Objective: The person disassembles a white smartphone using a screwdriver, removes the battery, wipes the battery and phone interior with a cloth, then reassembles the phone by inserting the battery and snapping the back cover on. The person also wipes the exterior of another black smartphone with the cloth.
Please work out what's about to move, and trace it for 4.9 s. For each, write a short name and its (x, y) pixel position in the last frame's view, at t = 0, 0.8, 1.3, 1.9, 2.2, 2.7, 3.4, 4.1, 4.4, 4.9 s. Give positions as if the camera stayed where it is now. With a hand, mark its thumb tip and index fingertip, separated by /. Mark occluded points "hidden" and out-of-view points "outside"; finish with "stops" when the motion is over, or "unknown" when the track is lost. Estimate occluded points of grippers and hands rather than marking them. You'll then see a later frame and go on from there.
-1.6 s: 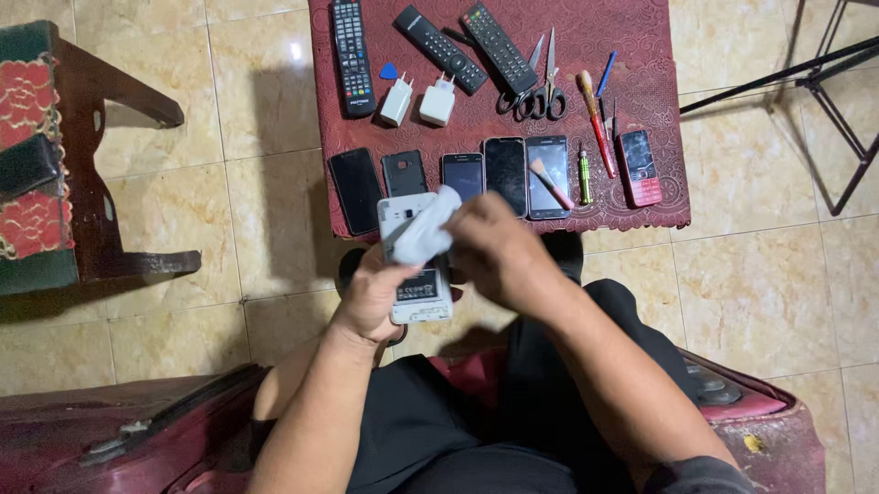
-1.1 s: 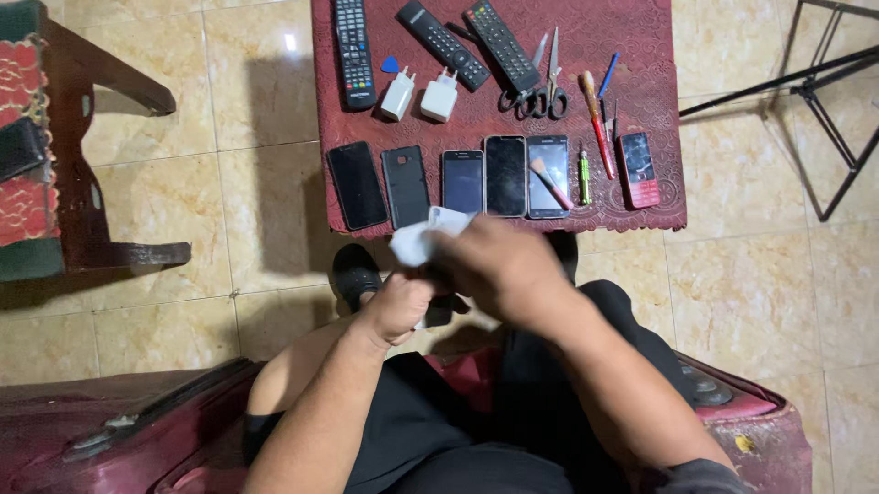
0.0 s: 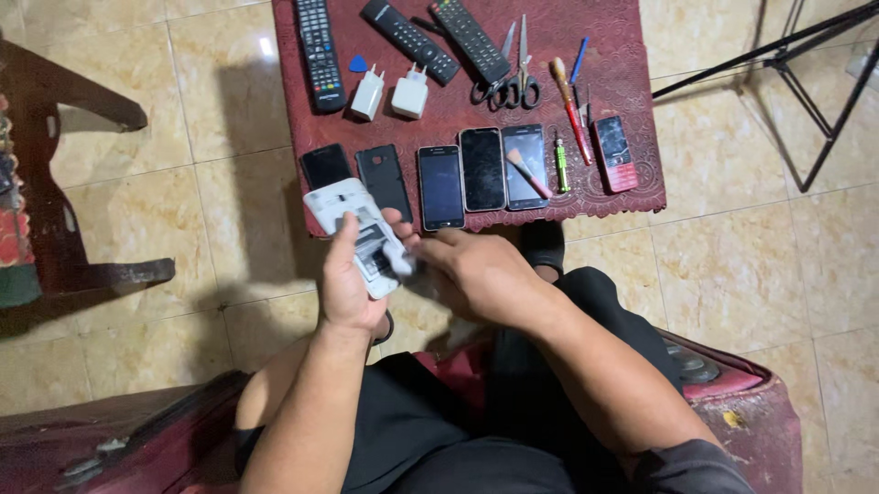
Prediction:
white smartphone: (356, 236) (252, 228) (248, 236) (260, 230) (279, 225) (320, 237) (309, 228) (301, 230) (306, 234) (309, 234)
dark phone back cover: (383, 182) (383, 182) (383, 182) (389, 187) (416, 165) (352, 193) (324, 231) (313, 233) stops
light grey cloth: (409, 266) (524, 106) (504, 120) stops
left hand: (344, 217)/(388, 217) (226, 214)/(255, 186) (223, 222)/(254, 197) (216, 215)/(268, 191) (234, 211)/(286, 184) (339, 236)/(335, 200) (329, 224)/(332, 198) (322, 221)/(327, 201) (323, 220)/(335, 201) (323, 222)/(338, 200)
right hand: (423, 290)/(412, 263) (548, 134)/(553, 110) (387, 238)/(388, 222) (400, 238)/(397, 230) (444, 173)/(451, 145) (405, 208)/(407, 203) (369, 255)/(376, 242) (357, 298)/(344, 239) stops

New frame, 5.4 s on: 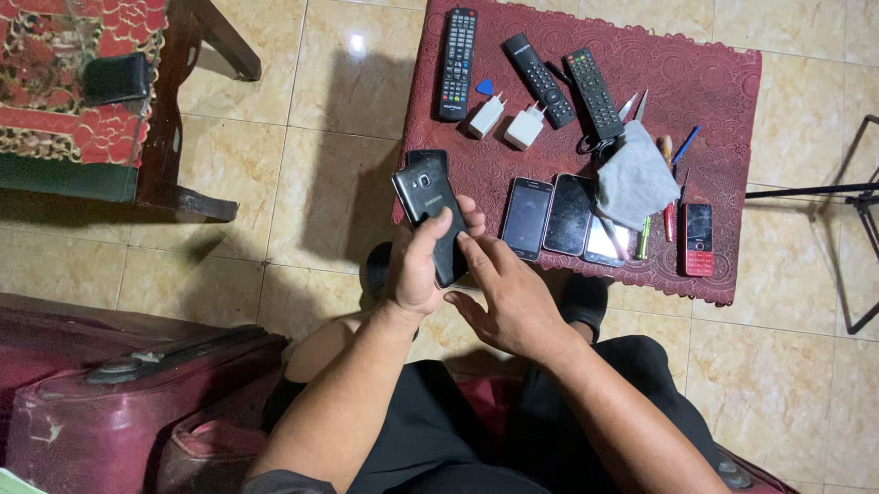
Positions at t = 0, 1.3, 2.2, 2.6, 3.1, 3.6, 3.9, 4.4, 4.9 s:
white smartphone: (430, 222) (439, 233) (442, 248) (435, 244) (432, 240) (430, 241) (431, 245) (430, 246) (424, 245)
dark phone back cover: (431, 222) (442, 228) (446, 244) (439, 240) (434, 238) (433, 240) (433, 244) (431, 245) (425, 244)
left hand: (441, 211)/(463, 203) (395, 199)/(453, 200) (402, 191)/(414, 180) (379, 193)/(415, 182) (362, 193)/(411, 179) (365, 190)/(411, 180) (379, 196)/(415, 182) (356, 193)/(416, 182) (341, 198)/(411, 176)
right hand: (451, 300)/(461, 234) (468, 284)/(461, 245) (454, 293)/(457, 242) (452, 290)/(450, 247) (456, 289)/(447, 253) (456, 299)/(446, 256) (445, 302)/(455, 242) (446, 304)/(457, 242) (440, 310)/(445, 249)

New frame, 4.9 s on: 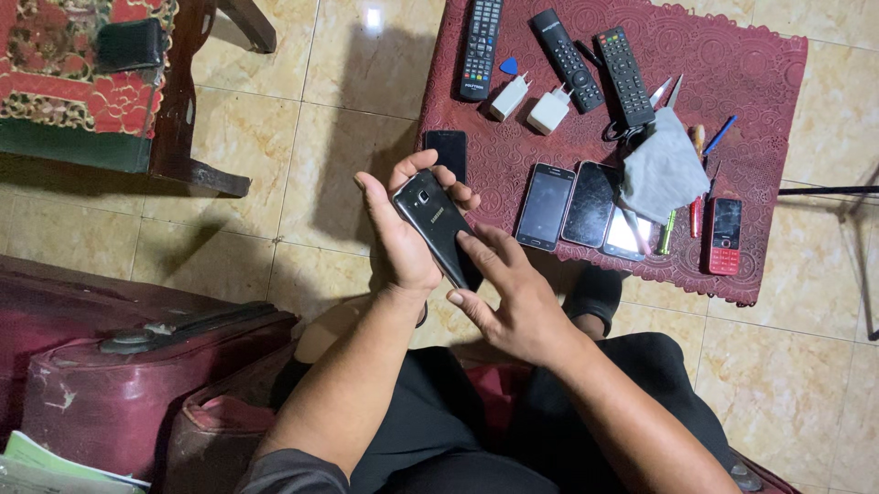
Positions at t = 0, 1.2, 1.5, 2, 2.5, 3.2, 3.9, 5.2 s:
white smartphone: (439, 231) (452, 234) (451, 234) (450, 237) (459, 243) (466, 240) (462, 241) (457, 227)
dark phone back cover: (441, 229) (453, 231) (453, 231) (453, 236) (462, 241) hidden hidden hidden
left hand: (356, 177)/(430, 157) (392, 173)/(447, 183) (393, 172)/(452, 190) (449, 179)/(443, 188) (467, 198)/(451, 193) (429, 175)/(454, 191) (410, 170)/(435, 201) (457, 191)/(459, 173)
right hand: (453, 298)/(462, 235) (480, 275)/(474, 237) (479, 277)/(471, 237) (480, 279)/(469, 237) (488, 279)/(474, 235) (486, 265)/(482, 228) (487, 275)/(481, 243) (490, 250)/(471, 247)

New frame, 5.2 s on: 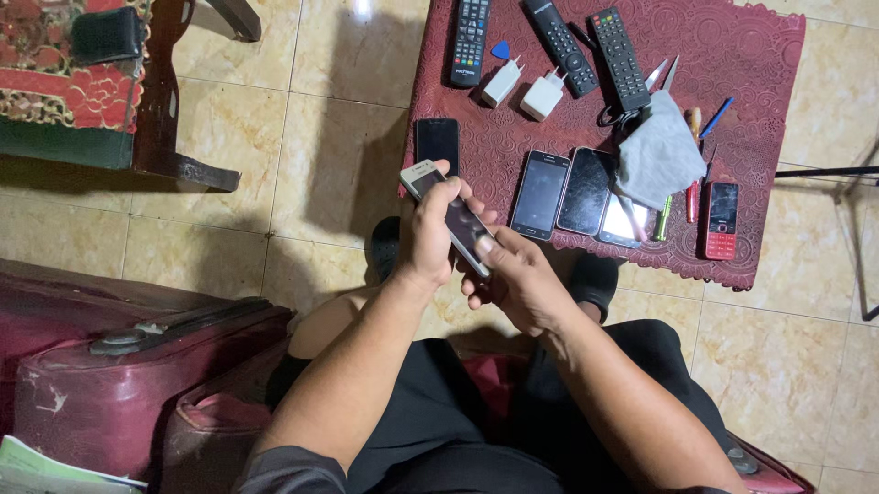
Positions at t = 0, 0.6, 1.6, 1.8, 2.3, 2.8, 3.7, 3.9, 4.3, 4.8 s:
white smartphone: (452, 218) (473, 214) (503, 219) (517, 224) (531, 241) (540, 214) (504, 199) (510, 202) (487, 179) (490, 172)
left hand: (451, 181)/(453, 162) (479, 197)/(475, 160) (465, 185)/(475, 182) (460, 192)/(463, 198) (464, 193)/(468, 201) (478, 208)/(487, 200) (485, 197)/(484, 198) (486, 208)/(491, 196) (463, 182)/(461, 162) (462, 174)/(449, 156)
right hand: (486, 241)/(466, 238) (470, 269)/(472, 235) (477, 269)/(517, 201) (487, 272)/(521, 201) (491, 277)/(517, 213) (496, 260)/(541, 196) (483, 249)/(529, 197) (492, 238)/(526, 200) (485, 302)/(490, 272) (491, 293)/(500, 270)

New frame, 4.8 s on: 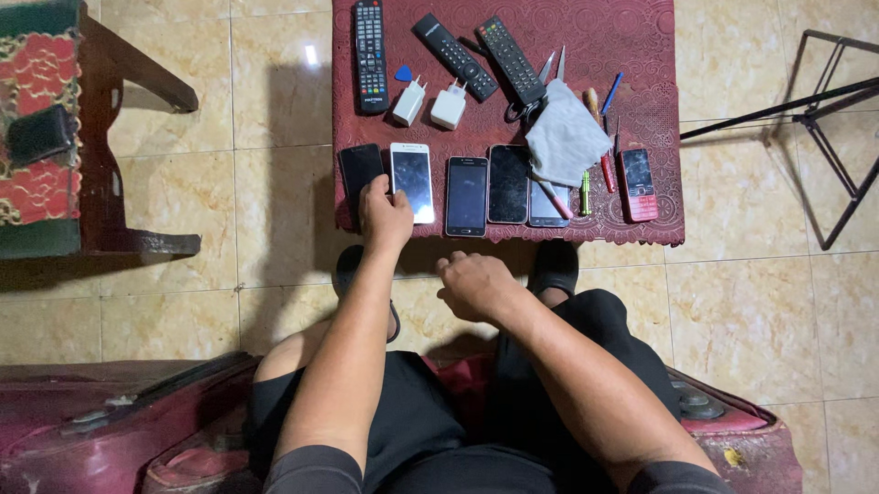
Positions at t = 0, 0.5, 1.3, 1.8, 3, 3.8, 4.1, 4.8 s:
white smartphone: (412, 182) (395, 187) stops
light grey cloth: (566, 136) (566, 136) (566, 136) (566, 136) (562, 131) (415, 232) (412, 220) (468, 217)
black smartphone: (363, 177) (363, 179) (347, 190) (348, 193) (340, 192) hidden hidden (452, 266)
left hand: (399, 190)/(385, 176) (385, 199)/(349, 177) (378, 223)/(321, 196) (379, 219)/(319, 199) (360, 203)/(322, 207) (384, 238)/(422, 230) (400, 251)/(436, 246) (419, 250)/(466, 274)
right hand: (442, 295)/(449, 271) (434, 260)/(437, 230) (421, 232)/(417, 207) (416, 223)/(413, 189) (566, 162)/(574, 162) (399, 277)/(371, 226) (411, 281)/(394, 235) (477, 209)/(462, 204)

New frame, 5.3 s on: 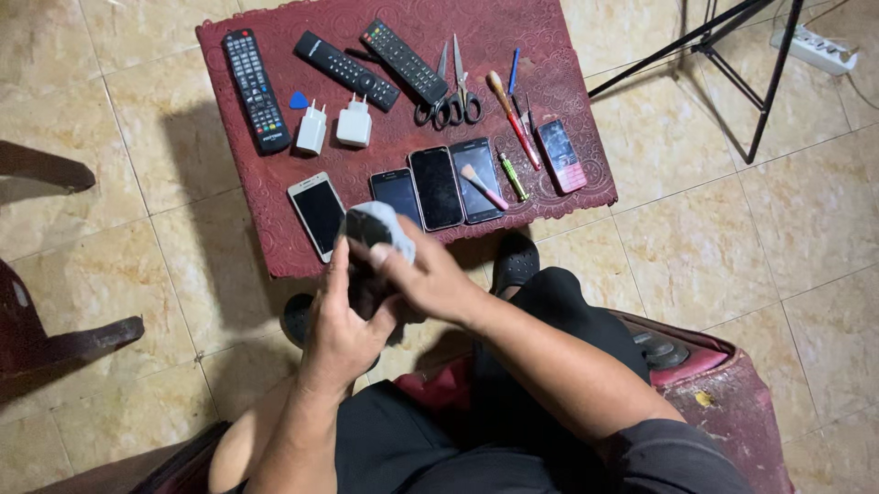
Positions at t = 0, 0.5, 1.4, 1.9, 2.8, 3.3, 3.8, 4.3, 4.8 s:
light grey cloth: (386, 231) (399, 213) (353, 236) (351, 274) (352, 255) (404, 225) (406, 212) (399, 222) (382, 236)
black smartphone: (368, 268) (381, 274) (336, 287) (309, 250) (285, 261) (380, 273) (405, 292) (384, 280) (389, 291)
left hand: (399, 297)/(342, 232) (384, 288)/(397, 274) (309, 271)/(365, 245) (281, 264)/(344, 247) (239, 262)/(319, 245) (335, 255)/(389, 240) (380, 267)/(412, 249) (358, 264)/(404, 276) (370, 261)/(398, 272)
right hand: (380, 251)/(369, 218) (393, 234)/(380, 196) (368, 300)/(341, 262) (368, 335)/(339, 299) (386, 295)/(358, 265) (409, 236)/(407, 214) (417, 234)/(408, 212) (405, 228)/(402, 211) (390, 255)/(379, 216)

